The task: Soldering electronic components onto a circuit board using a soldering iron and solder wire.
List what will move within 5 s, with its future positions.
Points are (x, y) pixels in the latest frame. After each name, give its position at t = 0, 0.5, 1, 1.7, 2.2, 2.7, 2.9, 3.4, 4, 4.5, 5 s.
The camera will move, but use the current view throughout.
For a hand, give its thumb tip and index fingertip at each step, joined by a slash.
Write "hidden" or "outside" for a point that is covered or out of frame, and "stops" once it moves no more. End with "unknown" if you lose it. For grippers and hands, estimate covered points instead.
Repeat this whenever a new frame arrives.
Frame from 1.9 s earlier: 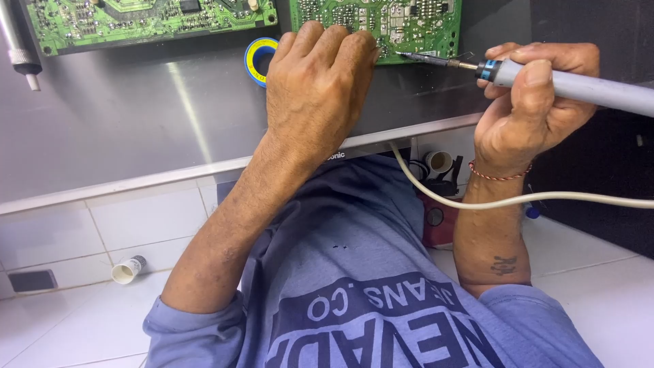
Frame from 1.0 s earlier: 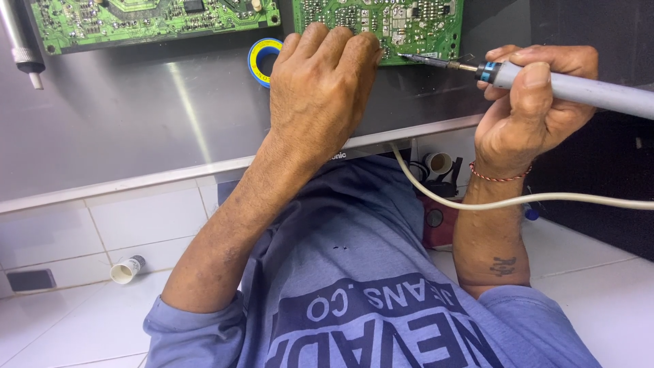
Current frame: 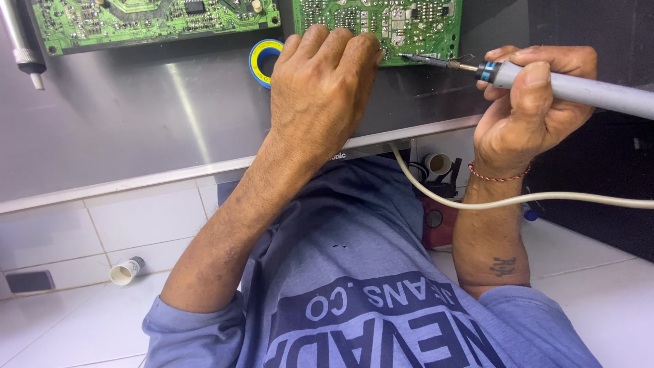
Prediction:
grey soldering iron: (542, 82) (541, 82) (542, 82) (535, 86) (523, 92) stops
thin solder wire strand: (386, 53) (386, 53) (384, 53) (366, 52) stops
left hand: (376, 45)/(365, 55) (375, 45)/(363, 55) (374, 47)/(364, 55) (352, 45)/(347, 53) (352, 45)/(343, 62) (355, 48)/(345, 61) (354, 47)/(346, 61) (356, 49)/(345, 62) (357, 48)/(347, 65) (356, 48)/(347, 64) (358, 48)/(349, 59)
right hand: (533, 67)/(526, 67) (534, 65)/(526, 66) (534, 66)/(529, 67) (531, 70)/(526, 70) (511, 74)/(504, 72) (507, 75)/(501, 73) (507, 74)/(502, 71) (505, 75)/(500, 72) (504, 76)/(501, 73) (505, 74)/(502, 72) (514, 78)/(507, 74)

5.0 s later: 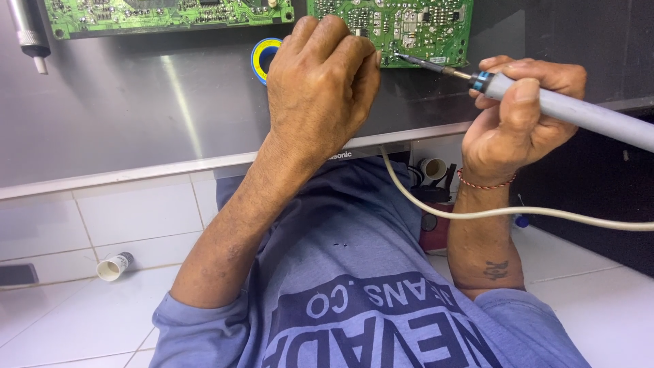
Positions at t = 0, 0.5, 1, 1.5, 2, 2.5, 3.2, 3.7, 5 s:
grey soldering iron: (535, 99) (546, 96) (543, 89) (543, 94) (549, 49) (537, 53) (524, 54) stops
thin solder wire strand: (384, 53) (383, 47) (376, 39) (365, 23) (362, 27) (367, 28) stops
blue and yellow solder spool: (270, 61) (270, 61) (270, 61) (270, 61) (257, 70) stops
left hand: (373, 47)/(363, 57) (373, 44)/(364, 53) (368, 36)/(358, 43) (350, 25)/(346, 28) (351, 25)/(342, 29) (355, 29)/(345, 37) (355, 28)/(343, 38) (356, 28)/(344, 39) (361, 29)/(345, 42)
right hand: (526, 83)/(516, 79) (546, 81)/(534, 79) (540, 73)/(529, 70) (536, 78)/(526, 74) (548, 25)/(532, 34) (527, 31)/(524, 36) (507, 34)/(503, 33) stops

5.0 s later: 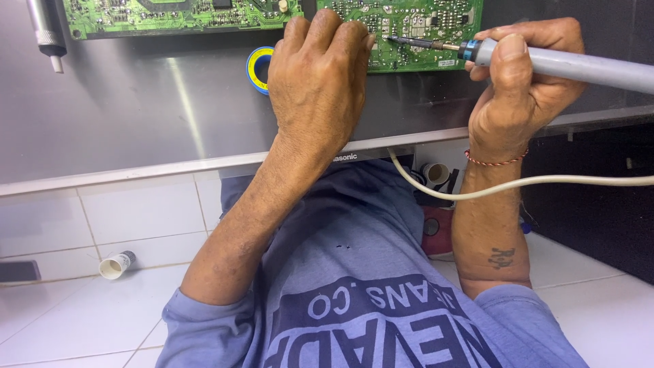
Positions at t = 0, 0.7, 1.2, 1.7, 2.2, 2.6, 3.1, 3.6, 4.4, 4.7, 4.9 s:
grey soldering iron: (529, 59) (529, 60) (533, 62) (535, 60) (538, 61) (538, 62) (541, 62) (546, 65) stops
thin solder wire strand: (378, 37) (380, 37) (382, 37) (382, 37) (384, 36) (382, 36) (384, 37) (380, 24) (357, 4) (380, 29) (374, 39)
left hand: (370, 33)/(354, 46) (372, 33)/(357, 44) (373, 33)/(358, 44) (372, 32)/(360, 44) (373, 33)/(359, 43) (372, 34)/(355, 42) (373, 34)/(356, 47) (370, 28)/(358, 30) (340, 32)/(340, 2) (369, 34)/(363, 34) (365, 39)/(359, 48)
right hand: (512, 39)/(508, 40) (511, 36)/(504, 41) (512, 40)/(507, 42) (511, 37)/(504, 41) (511, 38)/(504, 43) (511, 40)/(506, 44) (515, 40)/(508, 41) (523, 41)/(516, 42) (530, 38)/(523, 40) stops

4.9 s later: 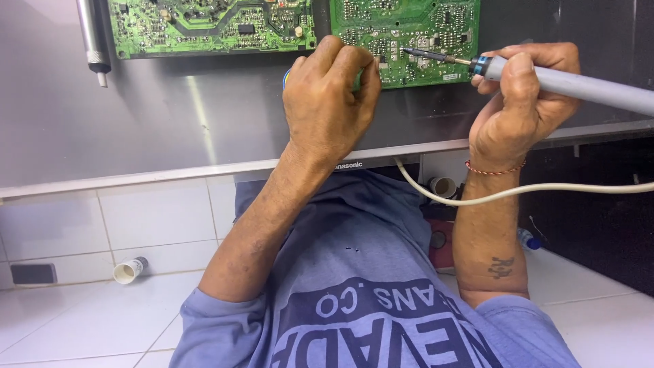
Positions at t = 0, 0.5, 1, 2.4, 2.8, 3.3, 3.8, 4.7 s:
right hand: (520, 57)/(514, 60) (517, 59)/(513, 61) (514, 60)/(509, 62) (507, 59)/(500, 63) stops

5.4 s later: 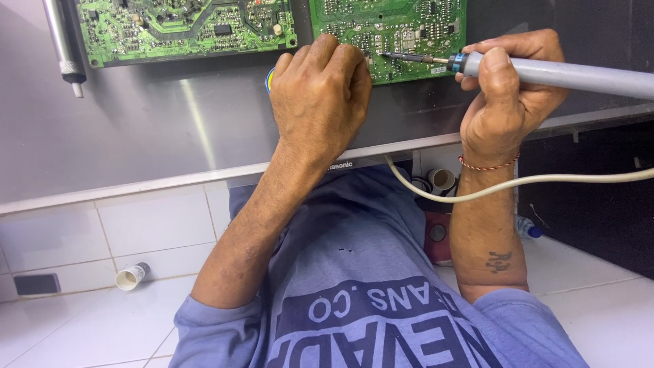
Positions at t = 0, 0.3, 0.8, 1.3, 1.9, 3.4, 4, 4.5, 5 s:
thin solder wire strand: (372, 56) (372, 57) (372, 57) (369, 40) (373, 48) (377, 49) stops
left hand: (355, 59)/(351, 71) (357, 59)/(352, 70) (357, 59)/(351, 72) (360, 43)/(348, 51) (358, 54)/(360, 50) (360, 51)/(358, 55) stops
right hand: (495, 52)/(490, 53) (493, 51)/(490, 54) (494, 50)/(490, 54) (508, 49)/(503, 51) (504, 47)/(497, 48) (498, 52)/(495, 50) (494, 53)/(490, 52) stops

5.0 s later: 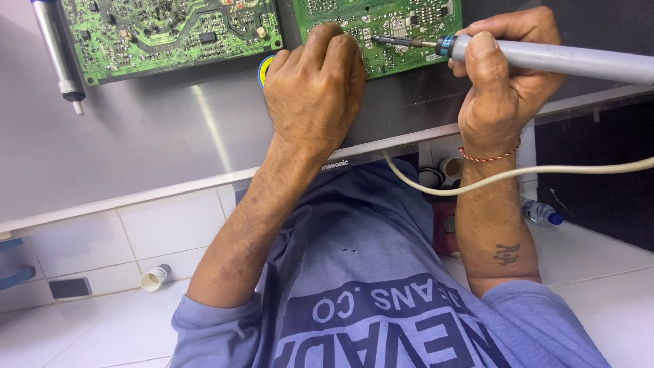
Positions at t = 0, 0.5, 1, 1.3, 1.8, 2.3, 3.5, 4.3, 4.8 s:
thin solder wire strand: (366, 43) (366, 43) (366, 42) (366, 43) (364, 42) (365, 42) (354, 29) (356, 32) (356, 35)
left hand: (345, 45)/(345, 56) (345, 45)/(346, 57) (347, 42)/(349, 53) (344, 45)/(347, 58) (342, 47)/(344, 57) (343, 47)/(344, 58) (331, 38)/(338, 44) stops

